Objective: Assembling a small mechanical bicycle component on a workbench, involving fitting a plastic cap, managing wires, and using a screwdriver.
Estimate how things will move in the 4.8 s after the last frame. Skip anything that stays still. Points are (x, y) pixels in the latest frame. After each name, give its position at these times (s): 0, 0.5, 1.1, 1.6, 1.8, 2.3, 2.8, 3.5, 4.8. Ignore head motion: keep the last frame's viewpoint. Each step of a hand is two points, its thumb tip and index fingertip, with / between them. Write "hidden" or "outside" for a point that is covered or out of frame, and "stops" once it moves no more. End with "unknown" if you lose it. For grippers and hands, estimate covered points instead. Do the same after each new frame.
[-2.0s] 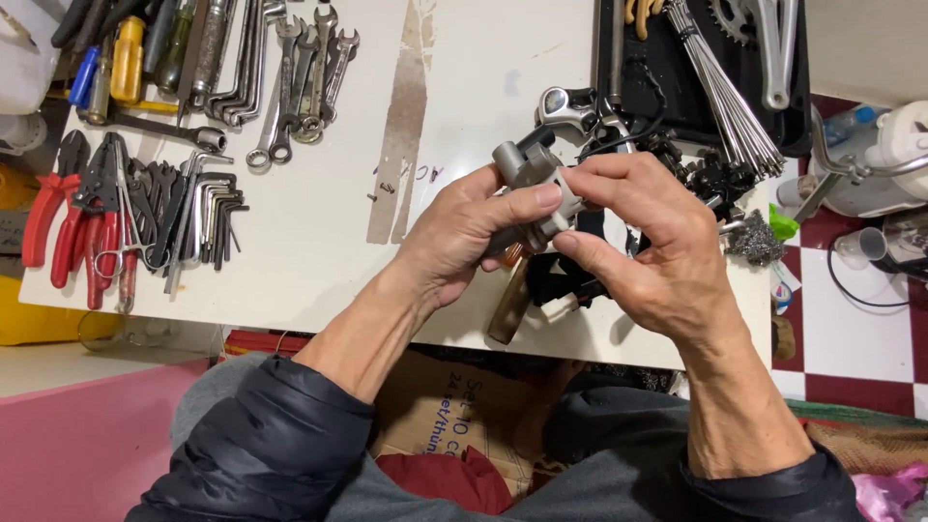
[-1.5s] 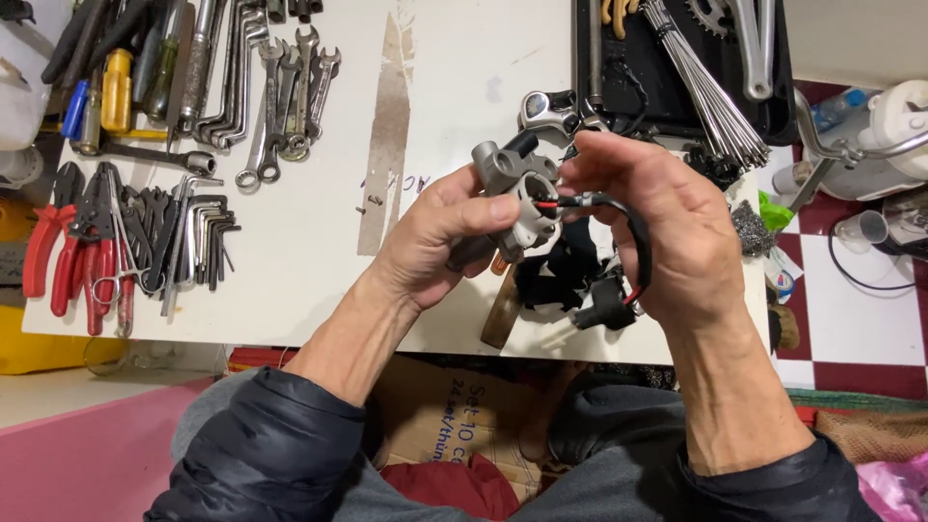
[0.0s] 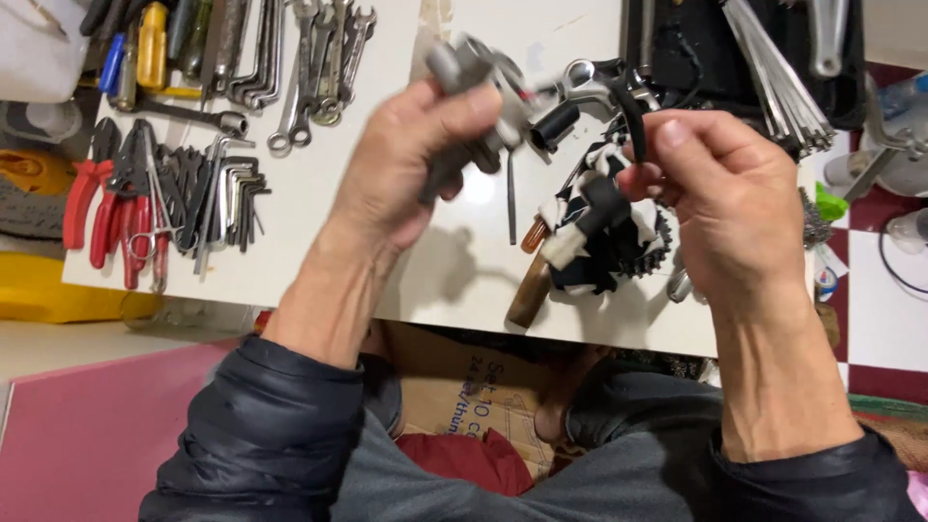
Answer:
grey metal ignition switch with plastic cap and cable: (486, 99) (383, 72) (371, 67) (357, 58) (355, 53) (367, 42) (390, 32) (440, 65) (460, 87)
small dark screw: hidden hidden (444, 152) (444, 149) (445, 151) hidden hidden (458, 75) hidden
left hand: (489, 105)/(502, 90) (358, 31)/(383, 47) (356, 41)/(398, 36) (351, 38)/(381, 38) (349, 35)/(393, 30) (380, 59)/(384, 28) (417, 81)/(392, 17) (473, 117)/(441, 21) (499, 134)/(457, 54)
right hand: (658, 128)/(646, 125) (491, 188)/(490, 179) (467, 154)/(463, 168) (453, 153)/(458, 152) (455, 152)/(458, 158) (455, 190)/(445, 178) (474, 127)/(465, 114) (515, 102)/(514, 94) (521, 116)/(522, 132)

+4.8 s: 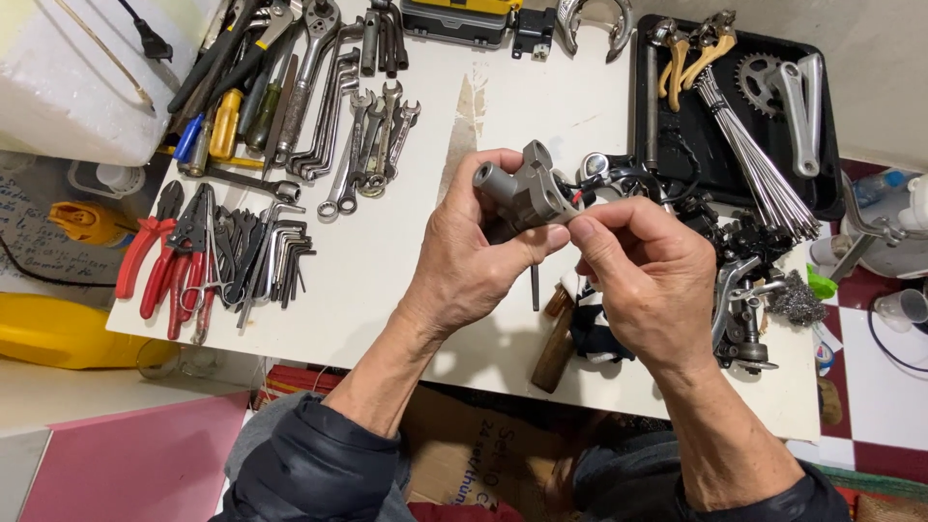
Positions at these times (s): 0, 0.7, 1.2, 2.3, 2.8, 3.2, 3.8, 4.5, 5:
grey metal ignition switch with plastic cap and cable: (528, 194) (522, 192) (463, 156) (406, 150) (397, 148) (391, 151) (389, 149) (402, 148) (417, 151)
small dark screw: hidden hidden hidden (445, 245) (448, 243) hidden hidden (469, 234) (475, 231)
left hand: (561, 234)/(525, 168) (558, 230)/(522, 167) (494, 188)/(461, 137) (426, 174)/(410, 150) (418, 175)/(406, 146) (410, 177)/(404, 145) (409, 176)/(401, 145) (425, 174)/(411, 140) (426, 176)/(437, 142)
right hand: (579, 220)/(577, 232) (579, 218)/(573, 226) (527, 276)/(507, 269) (452, 253)/(453, 246) (457, 248)/(444, 236) (445, 246)/(438, 242) (457, 240)/(457, 239) (474, 231)/(470, 232) (480, 234)/(485, 222)

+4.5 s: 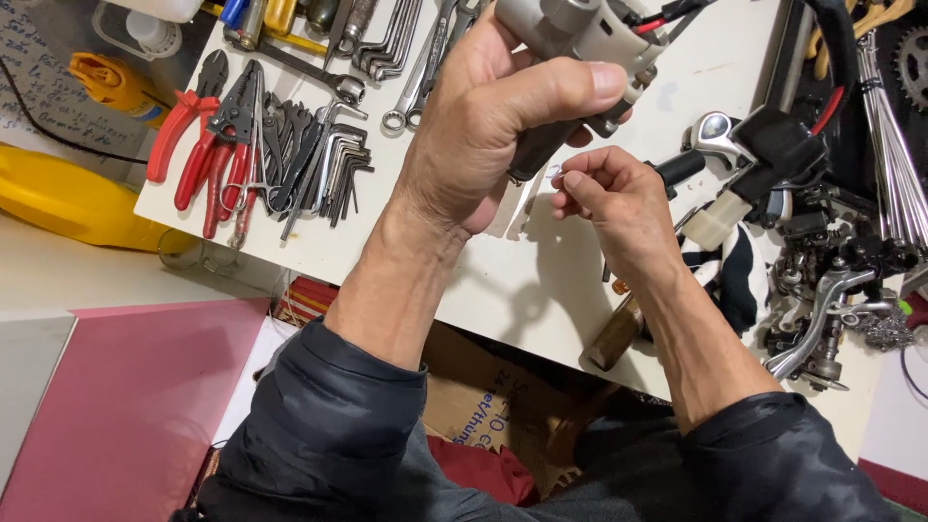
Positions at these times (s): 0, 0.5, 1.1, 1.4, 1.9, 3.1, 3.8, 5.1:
grey metal ignition switch with plastic cap and cable: (580, 41) (603, 48) (659, 104) (665, 122) (661, 127) (670, 141) (675, 137) (672, 87)
small dark screw: (560, 175) (574, 173) (719, 146) (711, 162) hidden hidden hidden hidden
left hand: (606, 85)/(591, 32) (618, 88)/(624, 41) (633, 150)/(691, 125) (640, 167)/(687, 109) (647, 170)/(693, 104) (661, 181)/(707, 110) (668, 177)/(693, 116) (675, 126)/(689, 63)
right hand: (566, 173)/(561, 172) (579, 178)/(588, 164) (739, 150)/(746, 121) (728, 171)/(748, 144) (712, 168)/(725, 163) (710, 183)/(723, 187) (737, 179)/(742, 202) (644, 254)/(646, 262)

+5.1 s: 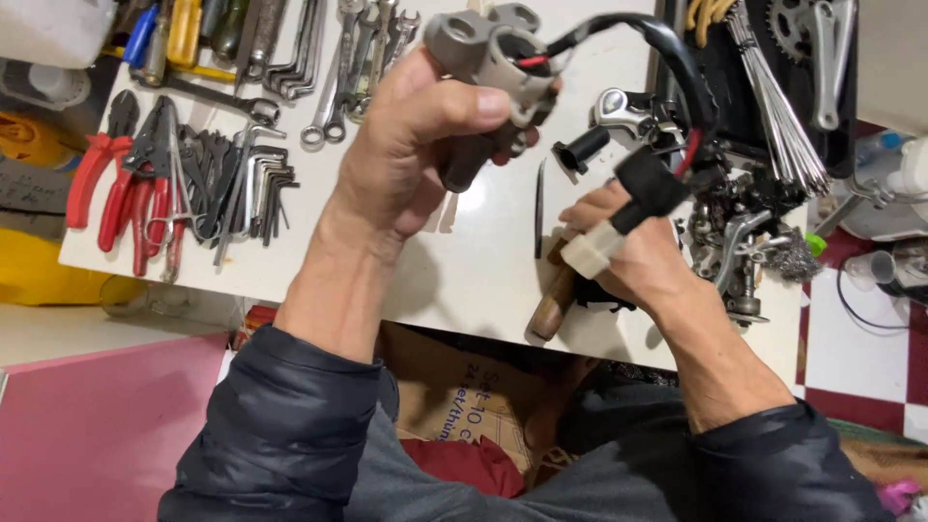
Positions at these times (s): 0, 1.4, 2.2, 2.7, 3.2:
grey metal ignition switch with plastic cap and cable: (500, 75) (369, 24) (142, 45) (197, 36) (310, 26)
black and white striped cloth: (597, 290) (619, 242) (718, 150) (764, 166) (672, 204)
left hand: (501, 108)/(518, 53) (347, 46)/outside (62, 26)/(93, 25) (133, 39)/(157, 23) (278, 33)/outside
right hand: (565, 231)/(567, 238) (649, 246)/(634, 222) (801, 138)/(788, 147) (851, 144)/(861, 133) (681, 219)/(682, 177)

